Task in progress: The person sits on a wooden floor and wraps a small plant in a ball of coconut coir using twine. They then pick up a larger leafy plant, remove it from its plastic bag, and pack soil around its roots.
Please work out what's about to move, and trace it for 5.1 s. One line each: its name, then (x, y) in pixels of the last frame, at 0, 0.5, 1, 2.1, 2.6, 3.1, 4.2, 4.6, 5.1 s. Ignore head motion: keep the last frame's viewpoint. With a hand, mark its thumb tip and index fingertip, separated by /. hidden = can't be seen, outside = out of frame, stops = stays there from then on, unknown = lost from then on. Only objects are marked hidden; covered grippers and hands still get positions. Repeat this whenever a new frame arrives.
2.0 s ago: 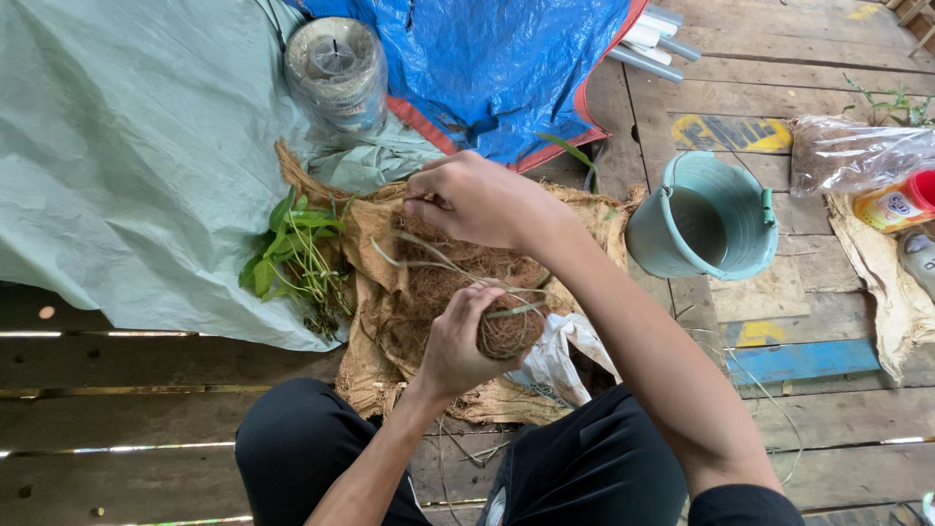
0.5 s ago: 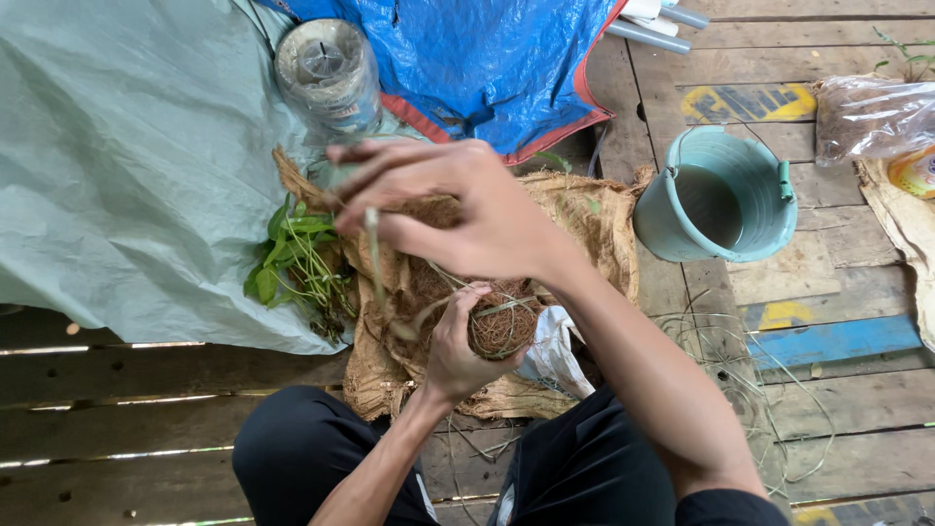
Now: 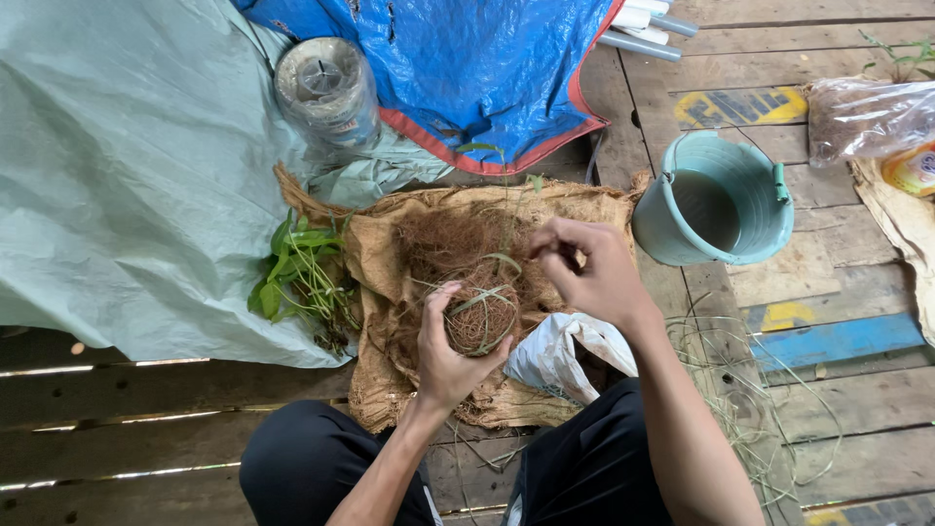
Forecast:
coir ball with small plant: (481, 317) (485, 321) (504, 338) (495, 354) (484, 338) (483, 335) (478, 348) (473, 340) (473, 339)
pale green twine strand: (497, 270) (498, 270) (482, 282) (491, 333) (481, 317) (478, 309) (487, 334) (485, 326) (475, 325)
left hand: (512, 340)/(455, 286) (513, 344)/(460, 291) (535, 362)/(489, 303) (518, 386)/(472, 317) (512, 368)/(453, 307) (506, 373)/(452, 294) (509, 384)/(448, 325) (508, 373)/(443, 318) (506, 370)/(441, 313)
right hand: (541, 250)/(531, 246) (516, 275)/(521, 268) (472, 264)/(462, 227) (499, 351)/(464, 284) (496, 343)/(470, 299) (456, 320)/(438, 243) (474, 335)/(447, 297) (530, 310)/(522, 284) (506, 291)/(500, 285)

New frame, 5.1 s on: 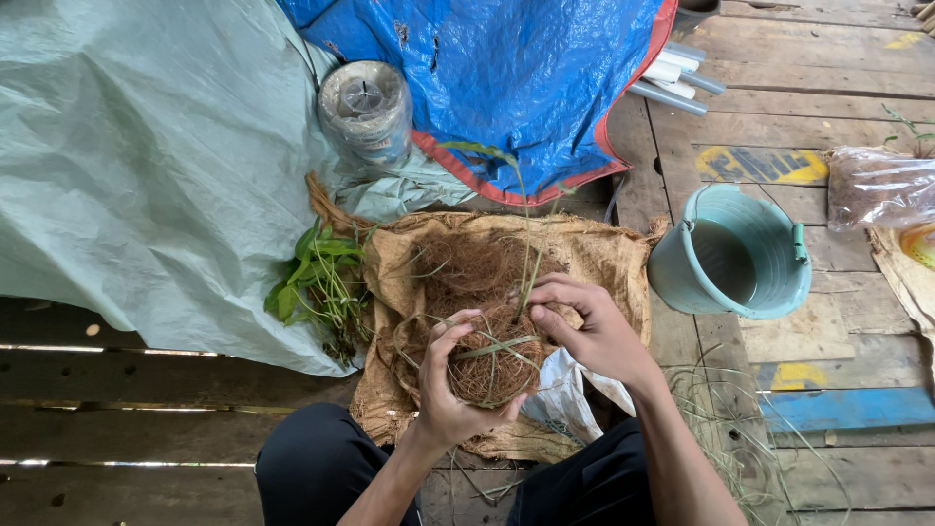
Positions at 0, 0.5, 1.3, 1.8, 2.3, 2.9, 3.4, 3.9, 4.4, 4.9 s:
coir ball with small plant: (495, 358) (512, 369) (520, 386) (472, 343) (449, 319) (472, 315) (447, 310) (433, 303) (456, 311) (468, 325)
pale green twine strand: (498, 345) (517, 354) (523, 370) (474, 324) (453, 299) (472, 295) (458, 304) (440, 295) (457, 307) (474, 321)
left hand: (523, 393)/(469, 329) (537, 405)/(492, 336) (538, 428)/(501, 348) (493, 385)/(439, 310) (475, 353)/(407, 296) (500, 358)/(429, 268) (467, 336)/(429, 280) (455, 322)/(404, 278) (485, 343)/(428, 282) (502, 356)/(453, 292)
right hand: (531, 315)/(525, 309) (529, 300)/(501, 283) (513, 333)/(488, 328) (507, 300)/(500, 305) (505, 317)/(494, 298) (505, 313)/(499, 320) (488, 346)/(493, 298) (496, 357)/(483, 334) (487, 357)/(497, 352) (495, 352)/(502, 345)

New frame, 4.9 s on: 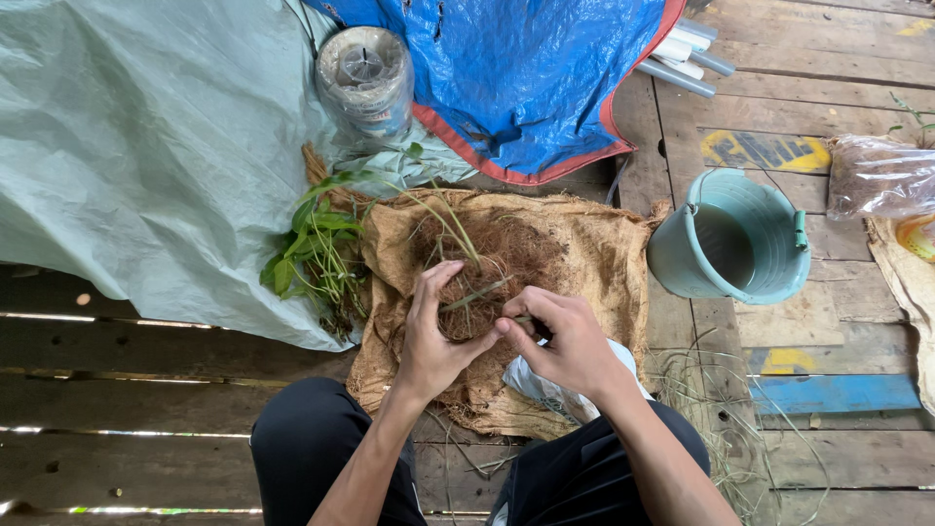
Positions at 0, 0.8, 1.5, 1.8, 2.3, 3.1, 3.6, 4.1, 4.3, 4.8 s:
coir ball with small plant: (473, 298) (487, 286) (486, 281) (486, 283) (500, 290) (537, 298) (538, 322) (523, 336) (519, 332) (525, 338)
pale green twine strand: (479, 294) (487, 271) (486, 276) (484, 278) (496, 282) (503, 300) (526, 324) (518, 333) stops
left hand: (507, 331)/(459, 263) (434, 321)/(456, 256) (502, 321)/(457, 258) (485, 314)/(452, 257) (459, 298)/(465, 256) (460, 294)/(457, 294) (477, 305)/(482, 304) (489, 302)/(496, 295) (482, 299)/(488, 294) (465, 281)/(468, 273)
right hand: (500, 326)/(508, 320) (481, 333)/(487, 307) (474, 359)/(463, 322) (474, 366)/(470, 347) (497, 327)/(517, 252) (575, 308)/(549, 288) (592, 327)/(541, 313) (567, 340)/(536, 344) (570, 339)/(537, 346) (570, 347)/(535, 335)

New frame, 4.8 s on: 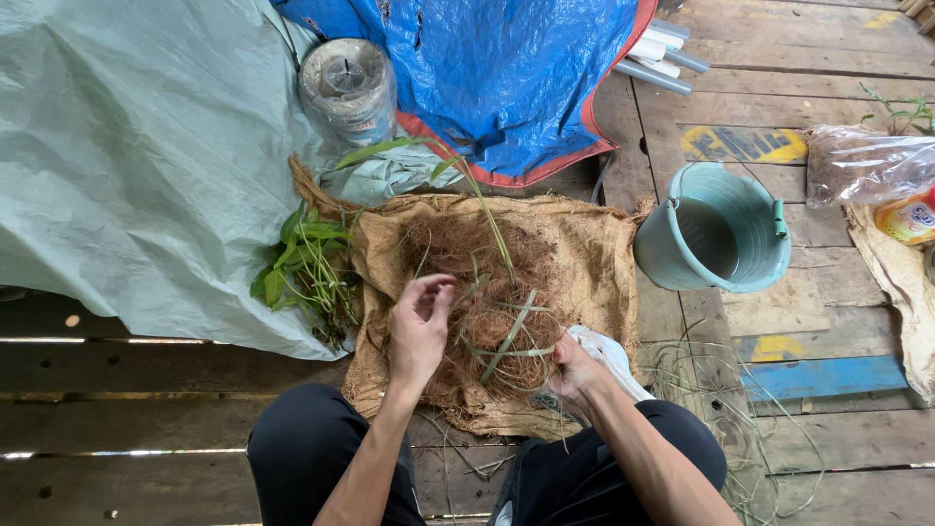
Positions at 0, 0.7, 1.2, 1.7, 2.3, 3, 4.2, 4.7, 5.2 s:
coir ball with small plant: (513, 342) (472, 310) (454, 321) (448, 323) (442, 324) (432, 316) (419, 299) (409, 290) (432, 279)
pale green twine strand: (507, 340) (473, 299) (460, 310) (455, 313) (449, 311) (454, 305) (430, 296) (424, 286) (437, 275)
left hand: (450, 289)/(452, 281) (500, 371)/(441, 270) (476, 362)/(436, 283) (463, 364)/(437, 283) (438, 358)/(423, 279) (432, 354)/(411, 278) (439, 314)/(395, 269) (445, 303)/(373, 267) (450, 326)/(391, 274)
right hand: (557, 347)/(522, 338) (481, 352)/(495, 288) (524, 309)/(495, 280) (515, 308)/(518, 307) (516, 296)/(500, 297) (507, 303)/(493, 311) (483, 313)/(474, 301) (456, 325)/(455, 295) (447, 322)/(467, 262)

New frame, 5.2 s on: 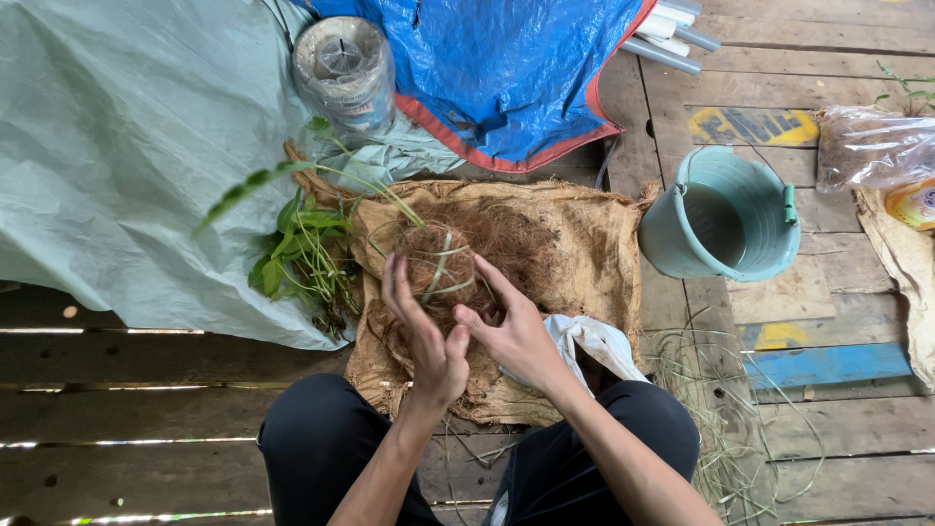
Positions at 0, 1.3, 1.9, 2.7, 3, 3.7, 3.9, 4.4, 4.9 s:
coir ball with small plant: (437, 267) (490, 271) (465, 304) (440, 285) (453, 291) (477, 296) (478, 296) (466, 328) (460, 336)
pale green twine strand: (443, 263) (490, 290) (480, 310) (460, 289) (456, 295) (466, 302) (468, 302) (460, 320) (452, 329)
left hand: (456, 316)/(395, 262) (480, 289)/(455, 293) (459, 322)/(442, 287) (457, 294)/(424, 259) (485, 302)/(425, 253) (490, 329)/(455, 261) (481, 308)/(453, 268) (452, 281)/(445, 276) (393, 246)/(374, 253)
right hand: (453, 312)/(473, 250) (520, 303)/(512, 276) (502, 316)/(503, 305) (497, 302)/(502, 301) (478, 303)/(484, 312) (489, 304)/(525, 280) (492, 303)/(516, 285) (458, 343)/(493, 306) (458, 352)/(491, 305)

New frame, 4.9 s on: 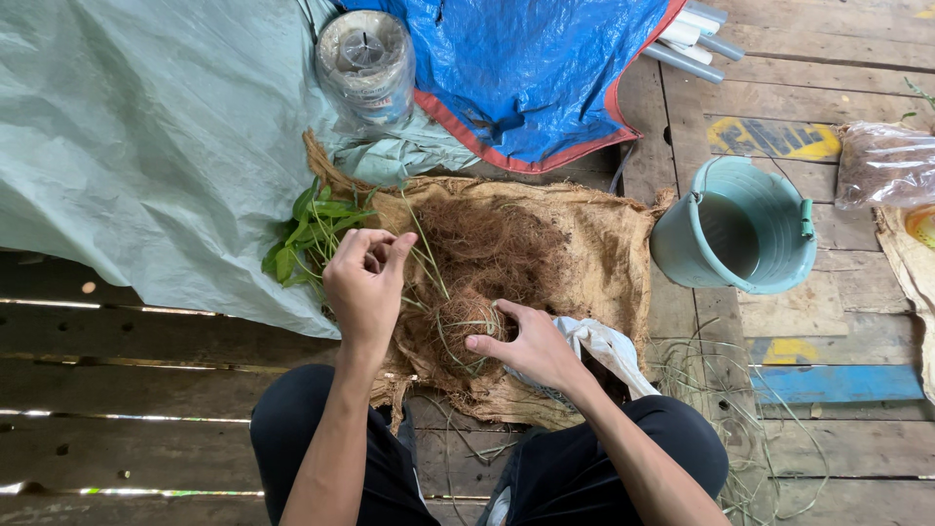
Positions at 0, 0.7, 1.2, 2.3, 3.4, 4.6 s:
coir ball with small plant: (470, 330) (495, 305) (489, 306) (470, 283) (496, 280) (445, 281)
pale green twine strand: (463, 323) (493, 298) (486, 291) (476, 282) (498, 273) (470, 277)
left hand: (411, 236)/(391, 242) (459, 294)/(452, 295) (483, 304)/(481, 285) (496, 299)/(451, 251) (432, 296)/(432, 256) (427, 283)/(410, 260)
right hand: (469, 346)/(503, 301) (516, 297)/(497, 303) (507, 302)/(523, 295) (518, 283)/(522, 294) (531, 264)/(525, 293) (528, 279)/(518, 282)

